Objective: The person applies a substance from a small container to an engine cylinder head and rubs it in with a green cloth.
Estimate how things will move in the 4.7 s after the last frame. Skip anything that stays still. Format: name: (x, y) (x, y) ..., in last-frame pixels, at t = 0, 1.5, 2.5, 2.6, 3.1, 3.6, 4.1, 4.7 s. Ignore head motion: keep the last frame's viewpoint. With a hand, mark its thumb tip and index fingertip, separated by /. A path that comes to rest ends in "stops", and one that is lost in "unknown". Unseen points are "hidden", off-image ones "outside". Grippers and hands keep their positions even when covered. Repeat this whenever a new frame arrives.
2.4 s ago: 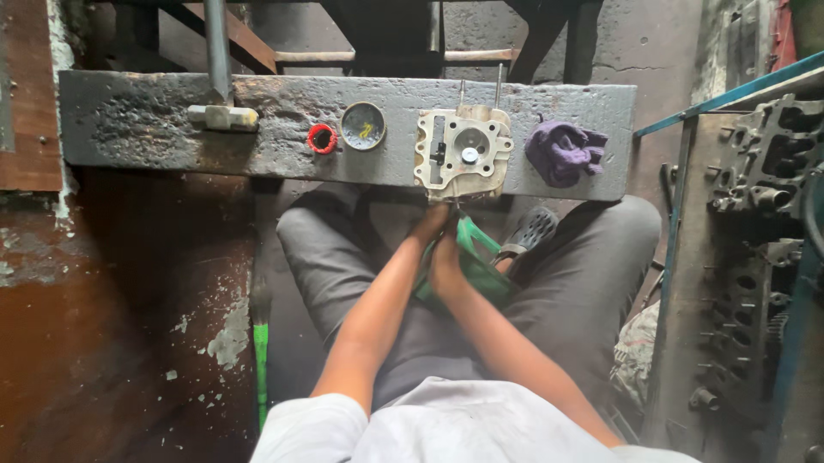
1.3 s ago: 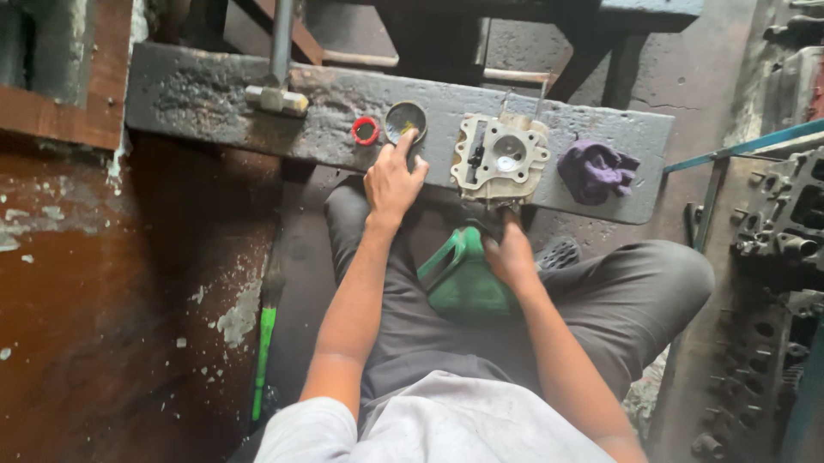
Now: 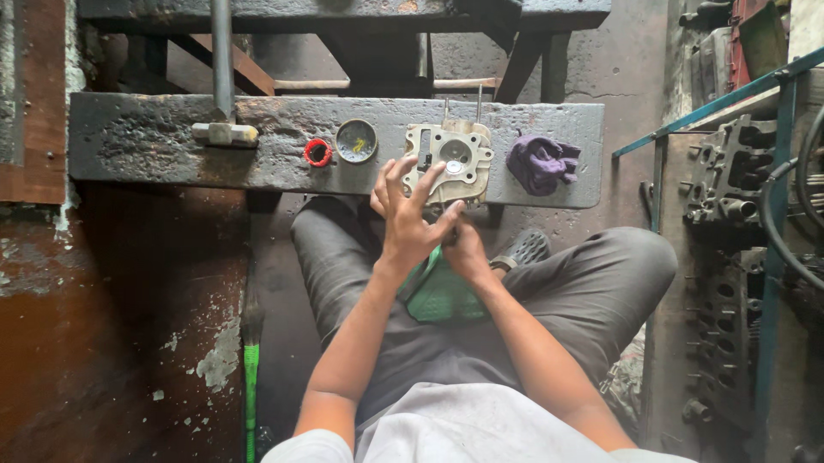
thin dark valve lapping tool: (449, 231) (448, 229) (438, 220) (439, 215) (441, 216) (449, 218) (446, 219) (449, 226)
left hand: (457, 209)/(438, 169) (455, 206)/(442, 169) (561, 183)/(535, 147) (559, 187)/(540, 156) (442, 232)/(434, 223) (451, 220)/(446, 217) (452, 225)/(447, 219) (430, 233)/(444, 224)
right hand: (445, 233)/(446, 223) (440, 230)/(436, 220) (436, 230)/(443, 216) (435, 227)/(443, 214) (436, 229)/(444, 213) (453, 225)/(459, 222) (470, 211)/(465, 209) (459, 202)/(453, 199)

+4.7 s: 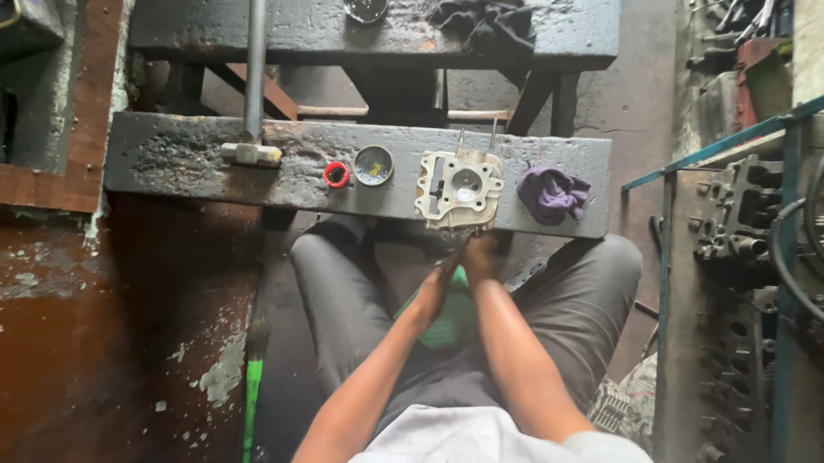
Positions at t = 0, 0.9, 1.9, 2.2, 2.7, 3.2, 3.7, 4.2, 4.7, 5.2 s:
thin dark valve lapping tool: (460, 250) (455, 248) (446, 255) (450, 254) (442, 260) (450, 259) (459, 254) (460, 252) (452, 256) (450, 242)
left hand: (441, 256)/(455, 247) (445, 257)/(458, 253) (441, 248)/(449, 247) (446, 246)/(452, 252) (442, 245)/(457, 250) (444, 268)/(449, 257) (448, 257)/(460, 247) (448, 257)/(459, 247) (449, 251)/(459, 247) (444, 265)/(445, 263)
right hand: (470, 227)/(464, 223) (474, 228)/(465, 225) (468, 232)/(453, 232) (466, 239)/(451, 239) (462, 242)/(454, 242) (480, 225)/(469, 224) (493, 210)/(479, 207) (487, 218)/(477, 215) (470, 229)/(465, 226) (488, 216)/(487, 213)

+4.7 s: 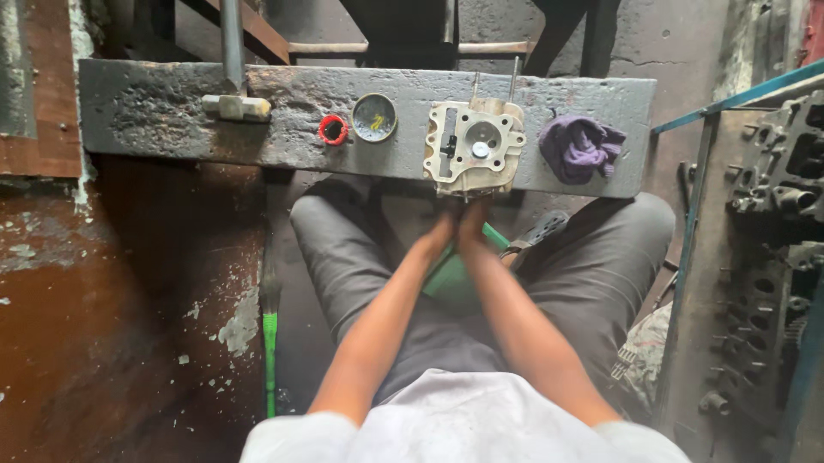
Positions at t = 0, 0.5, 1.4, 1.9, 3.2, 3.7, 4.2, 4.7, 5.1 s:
thin dark valve lapping tool: (458, 216) (456, 203) (460, 200) (461, 197) (461, 206) (458, 209) (458, 214) (447, 200) (453, 196)
left hand: (455, 212)/(465, 207) (450, 231)/(451, 228) (385, 160)/(373, 119) (384, 161)/(366, 118) (478, 190)/(452, 138) (472, 190)/(460, 150) (474, 186)/(466, 141) (575, 152)/(574, 127) (565, 224)/(566, 196)
right hand: (477, 186)/(471, 183) (497, 171)/(496, 168) (451, 211)/(453, 196) (459, 212)/(457, 195) (455, 217)/(453, 192) (451, 215)/(453, 197) (446, 215)/(443, 198) (431, 210)/(452, 196) (444, 209)/(449, 195)

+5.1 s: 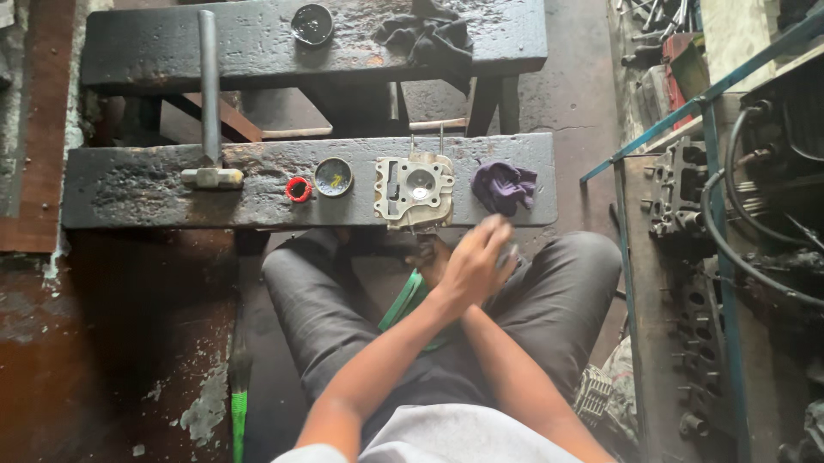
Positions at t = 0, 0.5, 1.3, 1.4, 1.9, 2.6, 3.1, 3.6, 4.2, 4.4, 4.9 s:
left hand: (506, 251)/(501, 226) (426, 241)/(425, 236) (428, 256)/(418, 245) (421, 247)/(434, 248) (410, 239)/(426, 244) (419, 259)/(434, 263) (417, 250)/(429, 248) (418, 249)/(428, 251) (420, 267)/(430, 259) (419, 251)/(424, 246) (414, 244)/(422, 242)
right hand: (415, 259)/(419, 246) (430, 257)/(435, 236) (459, 222)/(459, 218) (443, 232)/(443, 228) (415, 258)/(415, 253) (437, 234)/(438, 229) (419, 249)/(421, 244) (418, 266)/(420, 260) (445, 233)/(448, 228) (419, 261)/(423, 254) (416, 255)/(420, 248)

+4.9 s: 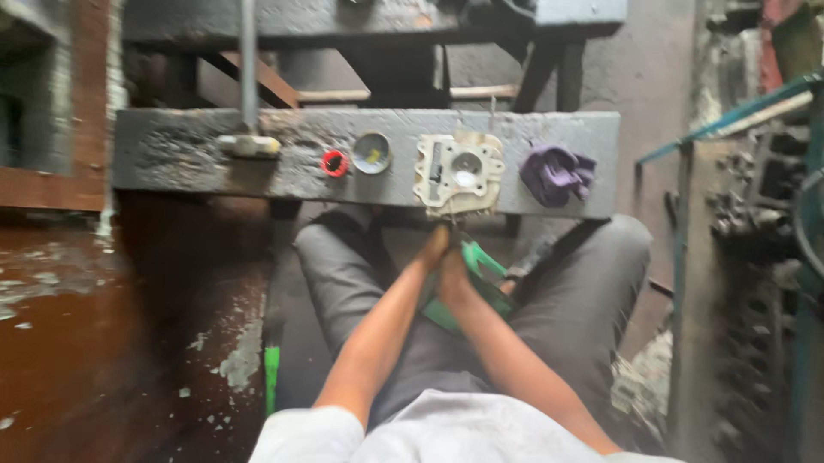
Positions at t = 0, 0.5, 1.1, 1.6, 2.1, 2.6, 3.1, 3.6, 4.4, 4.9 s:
thin dark valve lapping tool: (453, 235) (463, 244) (473, 238) (473, 241) (466, 242) (460, 240) (464, 227) (464, 227) (466, 235) (474, 240)
left hand: (451, 229)/(459, 227) (455, 248)/(465, 241) (464, 245)/(474, 236) (464, 237)/(471, 232) (461, 227)/(471, 233) (453, 230)/(455, 232) (419, 210)/(413, 199) (394, 196)/(388, 161) (431, 207)/(423, 176) (462, 216)/(464, 185)
right hand: (452, 241)/(457, 234) (475, 231)/(481, 224) (487, 225)/(494, 219) (474, 241)/(482, 234) (460, 252)/(468, 244) (456, 248)/(464, 240) (499, 216)/(510, 209) (480, 249)/(486, 229) (461, 245)/(469, 227) (460, 243)/(468, 232)

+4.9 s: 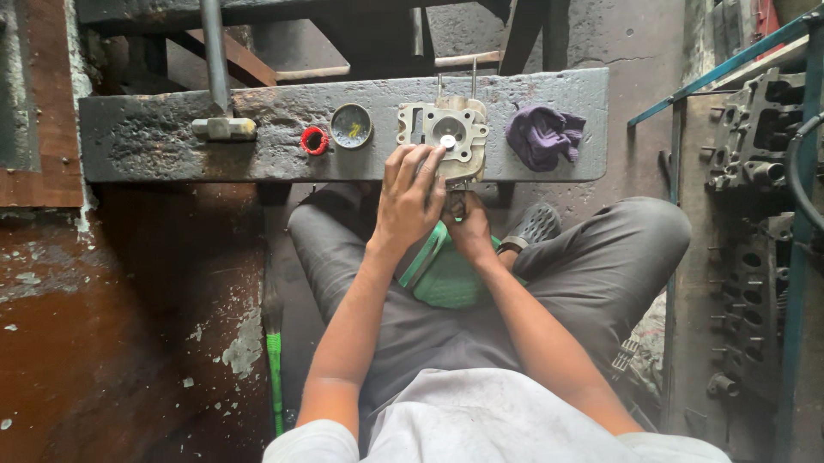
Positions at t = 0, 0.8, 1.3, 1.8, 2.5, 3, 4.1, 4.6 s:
thin dark valve lapping tool: (457, 206) (453, 207) (450, 217) (439, 202) (452, 196) (451, 201) (441, 208) (445, 215)
left hand: (440, 180)/(440, 146) (451, 182)/(428, 138) (455, 182)/(443, 142) (559, 199)/(534, 136) (475, 219)/(465, 213) (448, 203)/(447, 196) (434, 202)/(446, 197) (435, 226)/(449, 213)

